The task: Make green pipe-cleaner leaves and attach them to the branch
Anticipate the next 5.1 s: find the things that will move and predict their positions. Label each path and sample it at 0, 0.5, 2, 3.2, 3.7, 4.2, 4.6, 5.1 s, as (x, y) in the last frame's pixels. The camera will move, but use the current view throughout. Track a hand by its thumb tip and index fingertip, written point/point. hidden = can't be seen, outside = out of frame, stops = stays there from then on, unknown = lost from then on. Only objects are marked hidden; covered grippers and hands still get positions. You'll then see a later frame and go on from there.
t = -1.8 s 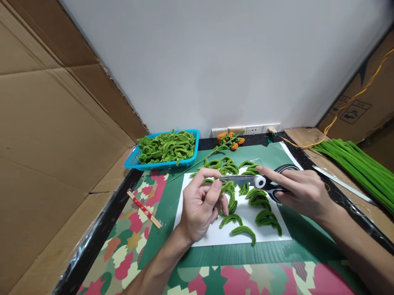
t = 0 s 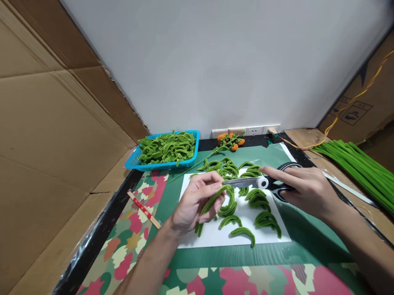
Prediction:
black and white scissors: (265, 183) (267, 202) (271, 195) (281, 165) (282, 165) (281, 164) (279, 163) (259, 165)
green pipe cleaner: (213, 199) (215, 208) (224, 200) hidden hidden hidden hidden (201, 201)
straight green pipe cleaner: (201, 221) (195, 225) hidden hidden hidden hidden hidden (172, 199)
left hand: (223, 183)/(222, 192) (222, 198)/(219, 204) (226, 192)/(229, 195) (187, 171)/(183, 181) (182, 166)/(181, 175) (182, 167)/(184, 177) (187, 163)/(184, 176) (214, 164)/(215, 169)
right hand: (288, 181)/(262, 171) (270, 215)/(258, 200) (274, 226)/(266, 205) (289, 172)/(285, 164) (288, 173)/(285, 162) (289, 173)/(285, 164) (288, 172)/(284, 163) (275, 173)/(265, 159)

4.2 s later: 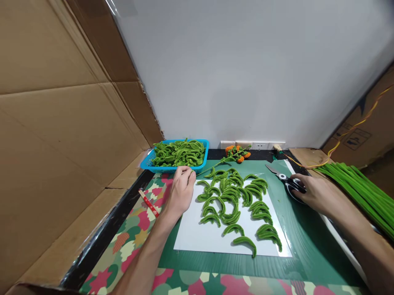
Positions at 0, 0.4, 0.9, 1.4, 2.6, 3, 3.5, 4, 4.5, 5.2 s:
black and white scissors: (285, 179) (283, 177) (264, 176) (258, 187) (260, 187) (259, 187) (259, 186) (259, 193) (264, 199) (293, 175)
green pipe cleaner: hidden hidden (210, 202) (211, 183) (212, 184) (213, 185) (213, 185) (213, 186) (218, 190) (205, 203)
left hand: (194, 171)/(195, 180) (200, 167)/(196, 179) (225, 170)/(225, 175) (224, 177)/(225, 179) (223, 177)/(224, 180) (225, 178)/(225, 181) (225, 179)/(225, 181) (224, 181)/(226, 181) (228, 184)/(229, 189) (213, 170)/(216, 178)
right hand: (292, 188)/(289, 179) (292, 187)/(288, 178) (279, 185)/(270, 171) (274, 193)/(264, 180) (274, 192)/(265, 179) (275, 192)/(265, 178) (275, 192)/(265, 178) (272, 202)/(261, 190) (272, 213)/(264, 200) (299, 184)/(298, 175)

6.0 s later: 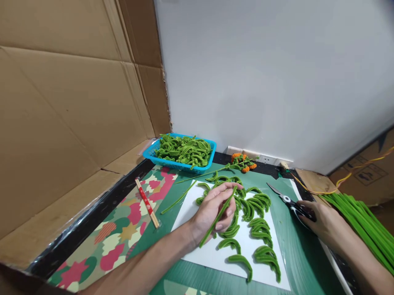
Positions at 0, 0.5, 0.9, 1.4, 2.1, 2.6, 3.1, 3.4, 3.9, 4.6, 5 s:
green pipe cleaner: (219, 216) (221, 233) (231, 245) (255, 209) (269, 209) (272, 214) (266, 219) (266, 216) (266, 215) (264, 217) (274, 216)
left hand: (234, 190)/(241, 186) (247, 204)/(249, 196) (260, 222)/(262, 215) (255, 209)/(255, 223) (256, 213)/(255, 237) (258, 216)/(259, 242) (261, 226)/(268, 256) (260, 220)/(265, 255) (266, 223)/(256, 236) (256, 206)/(254, 215) (254, 207)/(246, 211)
right hand: (298, 212)/(295, 203) (284, 205)/(279, 194) (265, 225)/(259, 229) (282, 207)/(278, 207) (264, 218)/(262, 229) (273, 223)/(271, 221) (263, 220)/(265, 229) (268, 218)/(262, 214) (268, 217)/(260, 214) (276, 208)/(267, 218) (276, 205)/(262, 218)

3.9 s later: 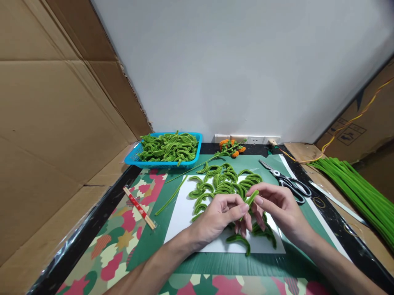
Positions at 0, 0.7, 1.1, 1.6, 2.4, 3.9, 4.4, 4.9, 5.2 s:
green pipe cleaner: (252, 197) (250, 200) (260, 196) (248, 195) (229, 224) (238, 197) (241, 195) stops
left hand: (251, 205)/(246, 219) (240, 192)/(243, 199) (239, 193)/(234, 197) (236, 193)/(233, 194) (228, 184)/(227, 185) (231, 186)/(228, 184) (234, 185)/(230, 186) (227, 178)/(227, 188) (234, 185)/(230, 192)
right hand: (254, 199)/(247, 197) (259, 189)/(254, 200) (260, 186)/(250, 200) (259, 197)/(255, 200) (237, 225)/(239, 216) (243, 207)/(245, 209) (249, 205)/(248, 211) (250, 208)/(249, 214) (250, 207)/(249, 215)

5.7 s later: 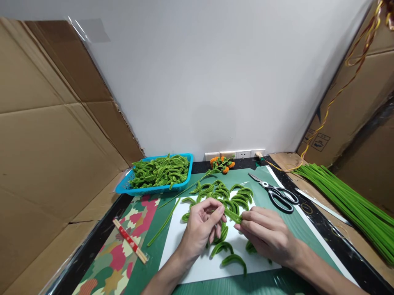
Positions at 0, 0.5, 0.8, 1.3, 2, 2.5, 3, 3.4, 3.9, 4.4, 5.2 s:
left hand: (227, 206)/(224, 213) (226, 203)/(223, 212) (225, 205)/(222, 214) (224, 203)/(220, 211) (224, 203)/(220, 210) (223, 202)/(220, 212) (220, 202)/(220, 211) (220, 202)/(220, 211) (222, 203)/(220, 210) (229, 209)/(226, 199) (229, 210)/(229, 213)
right hand: (242, 225)/(241, 234) (244, 225)/(237, 228) (246, 223)/(236, 226) (240, 224)/(239, 228) (240, 224)/(242, 233) (243, 223)/(241, 232) (242, 226)/(240, 231) (245, 226)/(240, 233) (247, 225)/(239, 232) (247, 219)/(241, 221) (283, 200)/(276, 187)

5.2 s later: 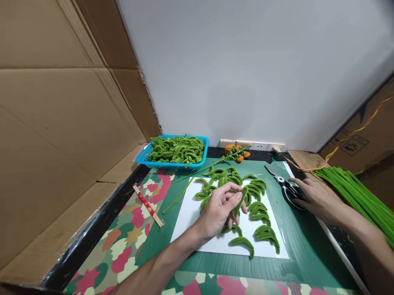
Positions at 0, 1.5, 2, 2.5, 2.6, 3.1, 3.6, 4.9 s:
black and white scissors: (283, 182) (259, 190) (254, 190) (255, 191) (255, 191) (254, 195) (254, 195) (255, 199)
green pipe cleaner: (240, 201) (229, 191) (229, 196) (228, 197) (228, 197) (229, 201) (229, 202) (231, 207)
left hand: (245, 194)/(243, 197) (235, 183)/(230, 191) (235, 183)/(233, 186) (240, 183)/(233, 187) (240, 184)/(232, 186) (242, 186)/(233, 190) (245, 188)/(235, 193) (246, 194)/(238, 196)
right hand: (293, 195)/(287, 182) (271, 197)/(261, 177) (268, 199)/(258, 182) (267, 197)/(259, 181) (267, 198)/(259, 182) (267, 203)/(257, 186) (266, 203)/(257, 186) (267, 205)/(258, 190)

